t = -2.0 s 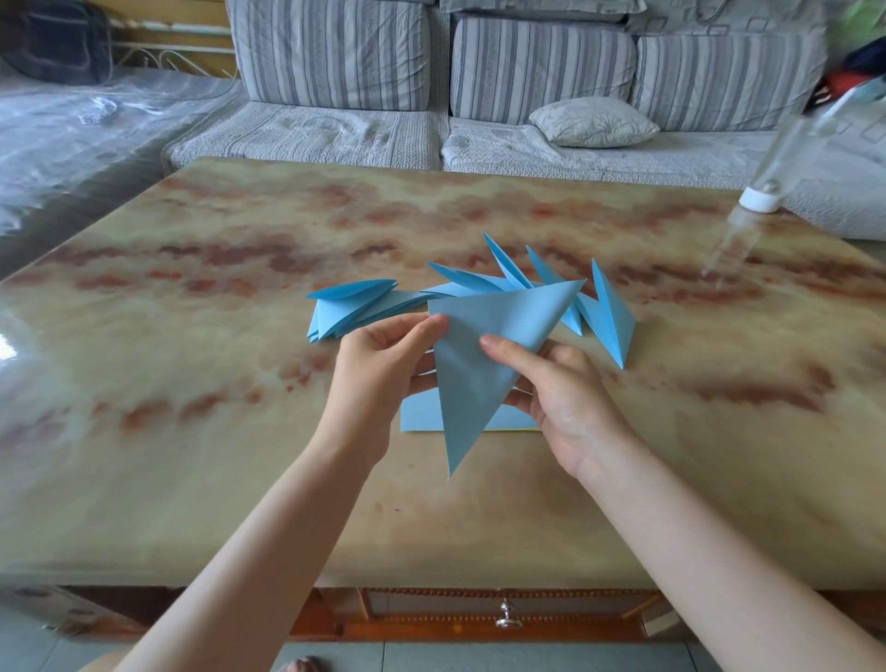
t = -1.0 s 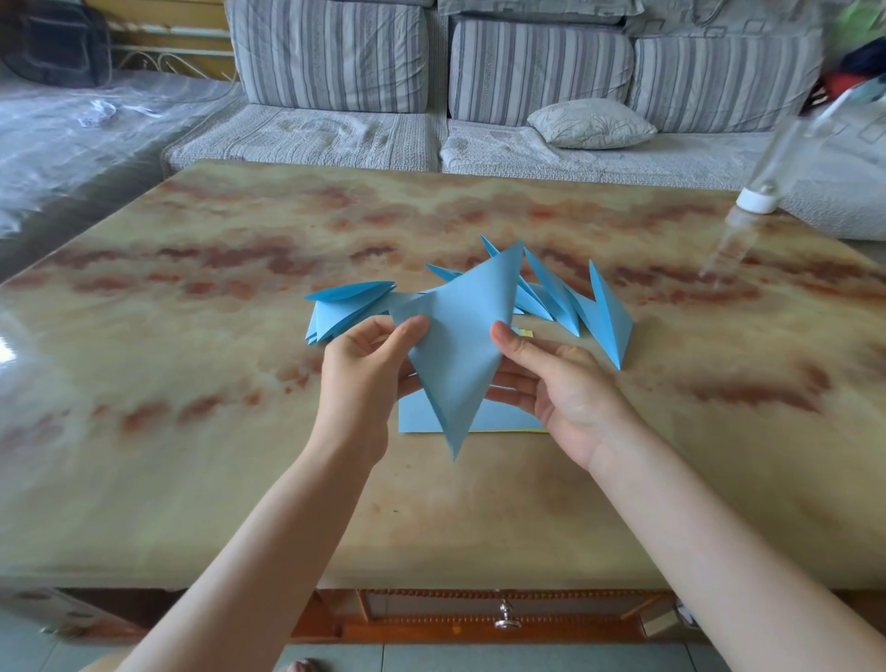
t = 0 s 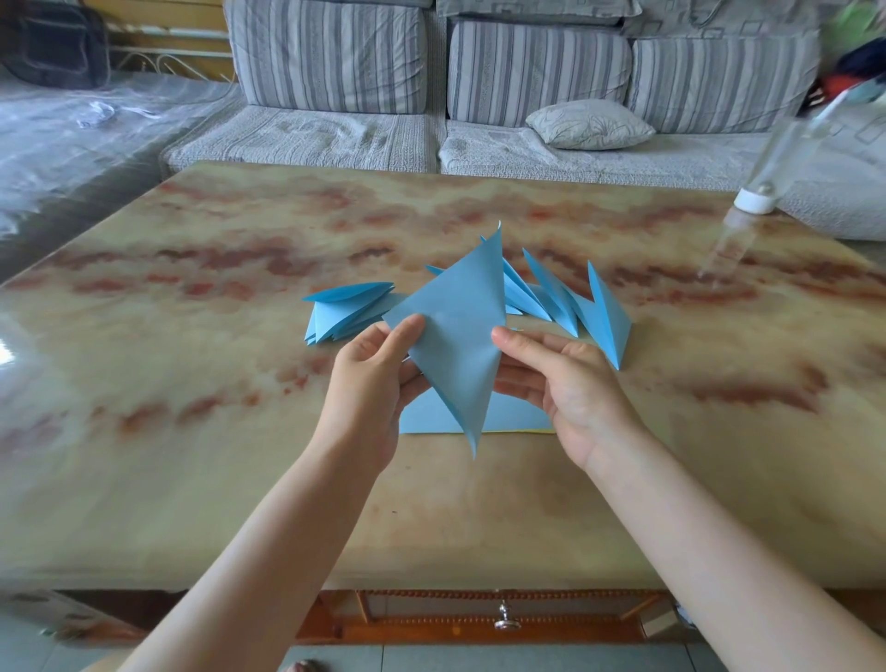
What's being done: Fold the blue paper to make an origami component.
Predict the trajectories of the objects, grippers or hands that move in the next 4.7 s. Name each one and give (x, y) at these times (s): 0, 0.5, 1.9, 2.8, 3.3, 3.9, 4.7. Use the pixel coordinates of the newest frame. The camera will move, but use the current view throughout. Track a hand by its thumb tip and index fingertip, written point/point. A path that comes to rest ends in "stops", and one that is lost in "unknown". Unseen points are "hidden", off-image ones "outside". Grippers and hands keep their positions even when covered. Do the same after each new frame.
blue origami paper: (454, 334) (441, 394) (425, 426) (408, 411) (403, 411) (436, 424) (458, 440)
left hand: (420, 319)/(430, 319) (437, 325)/(431, 257) (429, 369)/(432, 368) (408, 357)/(409, 357) (400, 356)/(401, 357) (429, 369)/(429, 371) (440, 382)/(438, 382)
right hand: (491, 335)/(483, 337) (467, 373)/(473, 377) (457, 402)/(468, 412) (486, 410)/(497, 413) (492, 407)/(505, 422) (473, 359)/(478, 363) (455, 399)/(466, 396)

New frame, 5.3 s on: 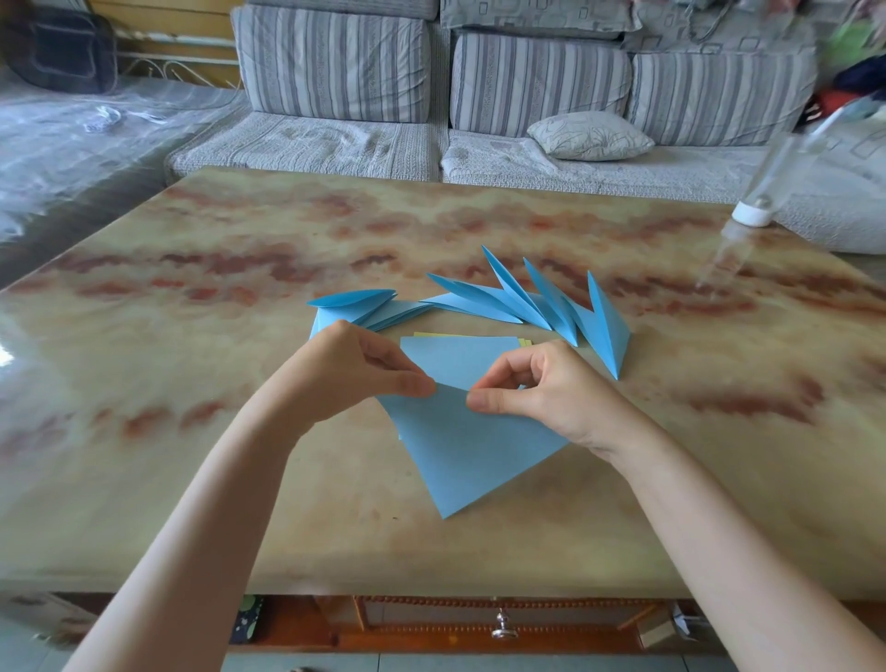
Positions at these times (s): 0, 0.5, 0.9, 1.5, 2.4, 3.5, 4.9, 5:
blue origami paper: (464, 443) (469, 441) (470, 440) (473, 438) (452, 396) (460, 373) (474, 370) (475, 370)
left hand: (434, 384)/(429, 380) (428, 377)/(421, 373) (421, 370)/(409, 369) (397, 367)/(407, 366) (417, 349)/(431, 338) (436, 313)/(463, 335) (440, 319)/(442, 315) (437, 319)/(442, 316)
right hand: (462, 404)/(473, 401) (469, 404)/(480, 401) (471, 404)/(482, 402) (478, 405)/(486, 400) (506, 377)/(485, 353) (491, 367)/(487, 349) (500, 342)/(486, 344) (498, 341)/(488, 347)

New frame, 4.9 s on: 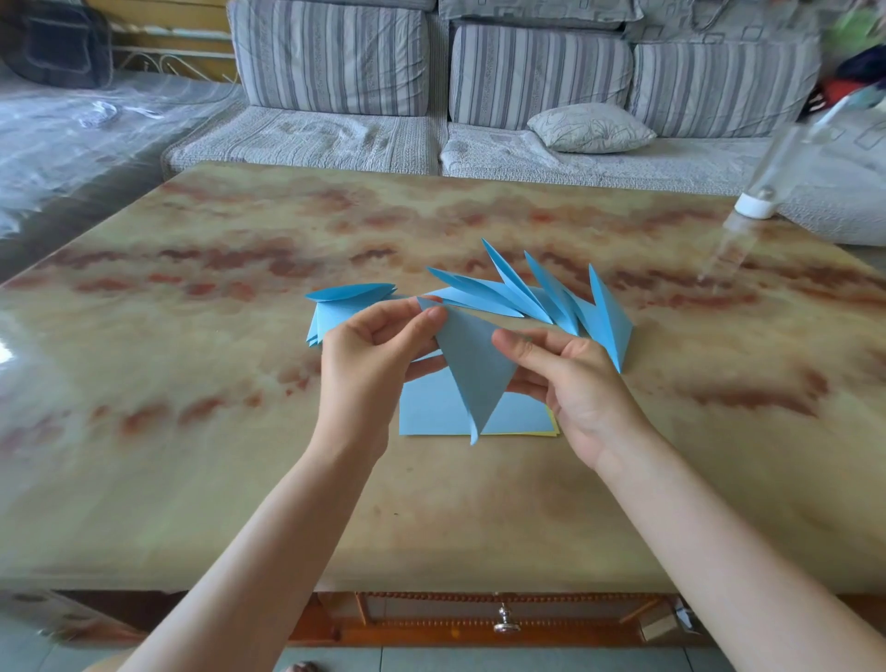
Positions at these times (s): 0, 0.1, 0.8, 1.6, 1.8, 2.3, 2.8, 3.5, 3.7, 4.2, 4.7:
blue origami paper: (475, 364) (475, 365) (484, 382) (479, 374) (478, 388) (453, 414) (448, 402) (430, 384) (425, 381) (426, 385) (397, 333)
left hand: (439, 313)/(442, 309) (436, 313)/(442, 309) (460, 328)/(459, 330) (452, 342)/(448, 346) (453, 355)/(451, 360) (470, 358)/(470, 365) (444, 339)/(442, 349) (418, 326)/(418, 336) (412, 322)/(412, 332) (423, 325)/(420, 336) (366, 341)/(367, 332)
right hand: (500, 336)/(486, 338) (498, 335)/(489, 341) (497, 336)/(493, 344) (495, 341)/(495, 344) (492, 353)/(496, 355) (468, 373)/(470, 371) (472, 383)/(470, 391) (469, 386)/(483, 410) (471, 375)/(498, 412) (470, 364)/(477, 369) (494, 345)/(487, 347)

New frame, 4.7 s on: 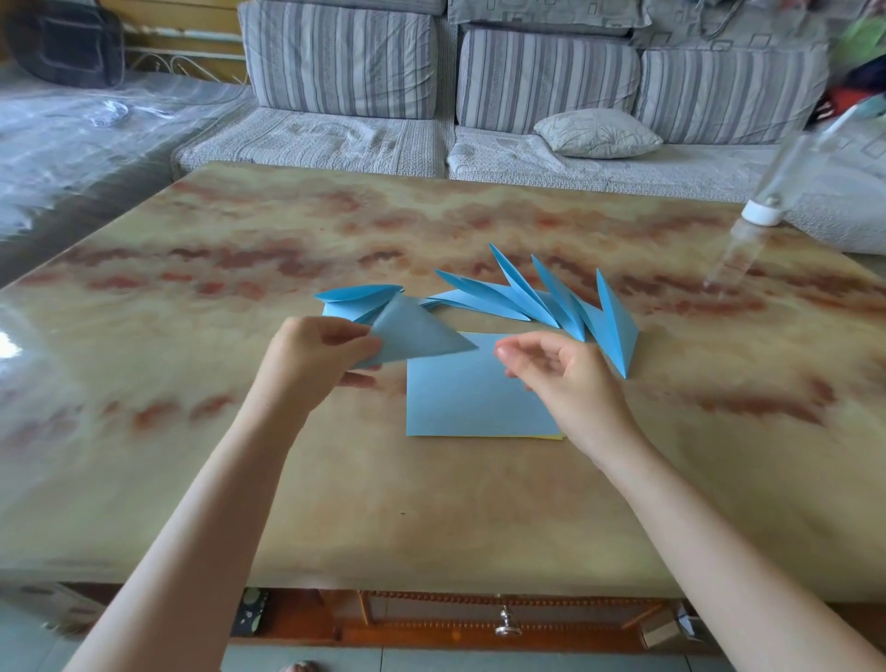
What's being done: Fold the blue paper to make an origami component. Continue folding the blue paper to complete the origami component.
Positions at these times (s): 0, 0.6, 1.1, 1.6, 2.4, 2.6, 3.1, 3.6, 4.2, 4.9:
blue origami paper: (407, 334) (362, 328) (345, 318) stops
blue origami paper: (476, 389) (462, 386) (468, 366) (460, 369) (484, 347) (489, 351) (462, 389) (461, 394) (459, 376) (480, 365)
left hand: (374, 341)/(376, 333) (325, 336)/(321, 328) (383, 318)/(374, 328) (437, 353)/(404, 333) (415, 344)/(434, 331) (422, 343)/(436, 338) (461, 342)/(465, 327) (459, 345)/(474, 342) (443, 322)/(454, 319) (435, 331)/(448, 326)
right hand: (502, 347)/(495, 349) (461, 447)/(454, 386) (494, 389)/(488, 391) (499, 383)/(493, 384) (520, 347)/(531, 352) (522, 344)/(532, 344) (497, 367)/(505, 350) (493, 362)/(504, 351) (490, 346)/(516, 315) (484, 358)/(482, 355)

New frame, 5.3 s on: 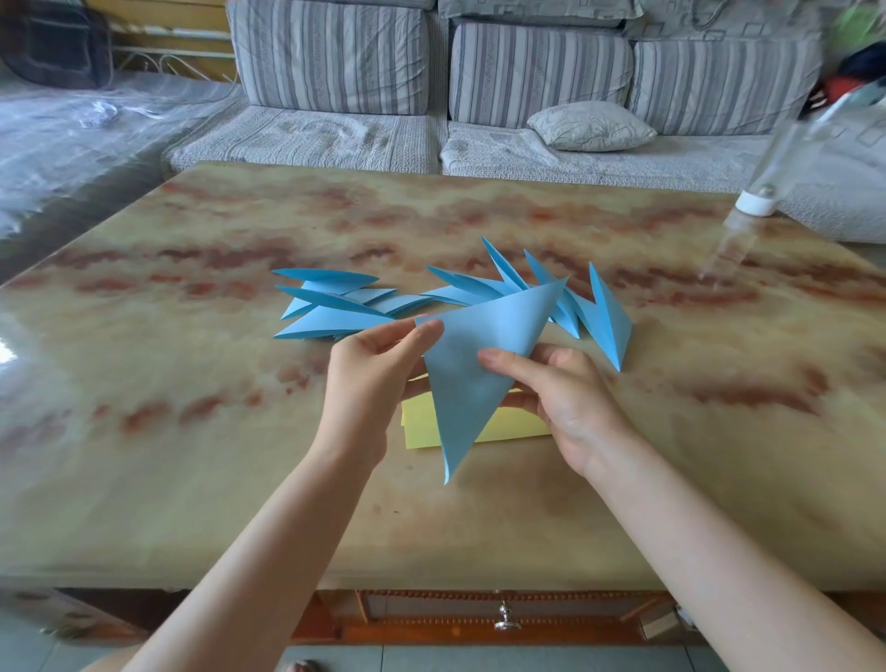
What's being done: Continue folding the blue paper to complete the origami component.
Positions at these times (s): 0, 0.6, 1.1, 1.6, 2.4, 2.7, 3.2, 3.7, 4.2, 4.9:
blue origami paper: (473, 360) (461, 356) (448, 349) (447, 347) (454, 337) (463, 341) (456, 428) (461, 444) (454, 443) (439, 436)
left hand: (437, 325)/(447, 324) (422, 326)/(434, 329) (409, 326)/(418, 331) (404, 326)/(415, 335) (410, 324)/(416, 340) (417, 331)/(427, 333) (470, 358)/(471, 356) (455, 386)/(456, 391) (447, 384)/(447, 391) (435, 382)/(432, 389)
right hand: (481, 356)/(477, 351) (479, 346)/(475, 360) (484, 348)/(483, 357) (478, 350)/(475, 354) (476, 343)/(472, 350) (490, 343)/(491, 344) (465, 389)/(470, 389) (453, 391)/(457, 390) (473, 397)/(476, 397) (508, 402)/(510, 405)

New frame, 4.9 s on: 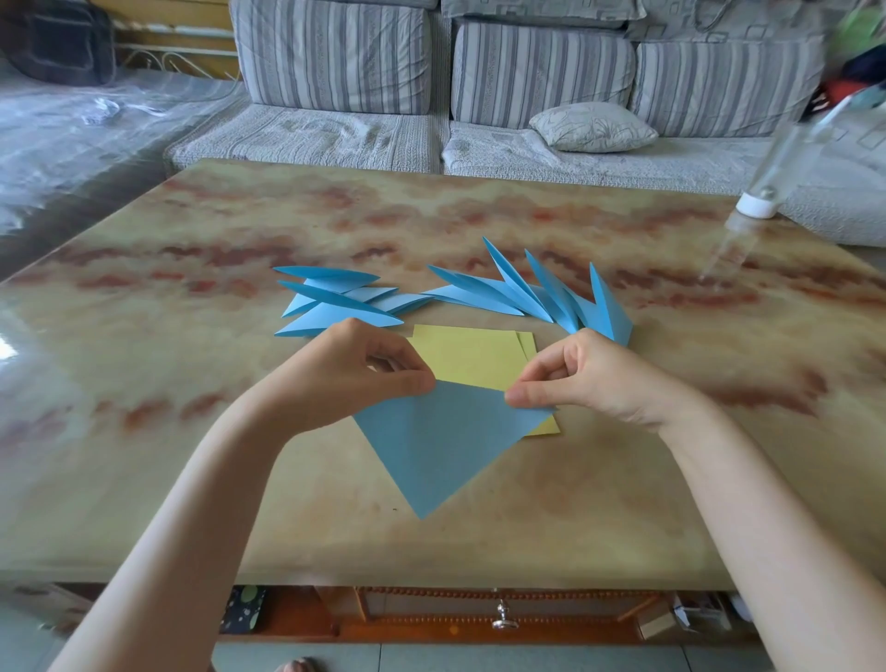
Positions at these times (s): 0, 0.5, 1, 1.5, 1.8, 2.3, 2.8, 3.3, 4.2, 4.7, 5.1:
blue origami paper: (439, 434) (439, 432) (432, 430) (458, 450) (464, 451) (483, 441) (491, 436) (488, 432) (467, 376) (459, 376) (472, 333)
left hand: (435, 380)/(433, 387) (433, 378)/(430, 386) (423, 379)/(422, 387) (455, 392)/(453, 397) (456, 395)/(454, 397) (432, 383)/(432, 387) (416, 379)/(416, 385) (412, 371)/(398, 378) (444, 356)/(447, 343) (436, 361)/(445, 342) (447, 369)/(468, 356)
right hand: (508, 401)/(509, 404) (499, 400)/(526, 411) (523, 352)/(561, 397) (452, 394)/(458, 395) (460, 401)/(466, 399) (483, 395)/(490, 395) (488, 393)/(496, 393) (489, 393)/(496, 391) (490, 346)/(492, 354) (492, 377)/(478, 361) (496, 344)/(495, 333)

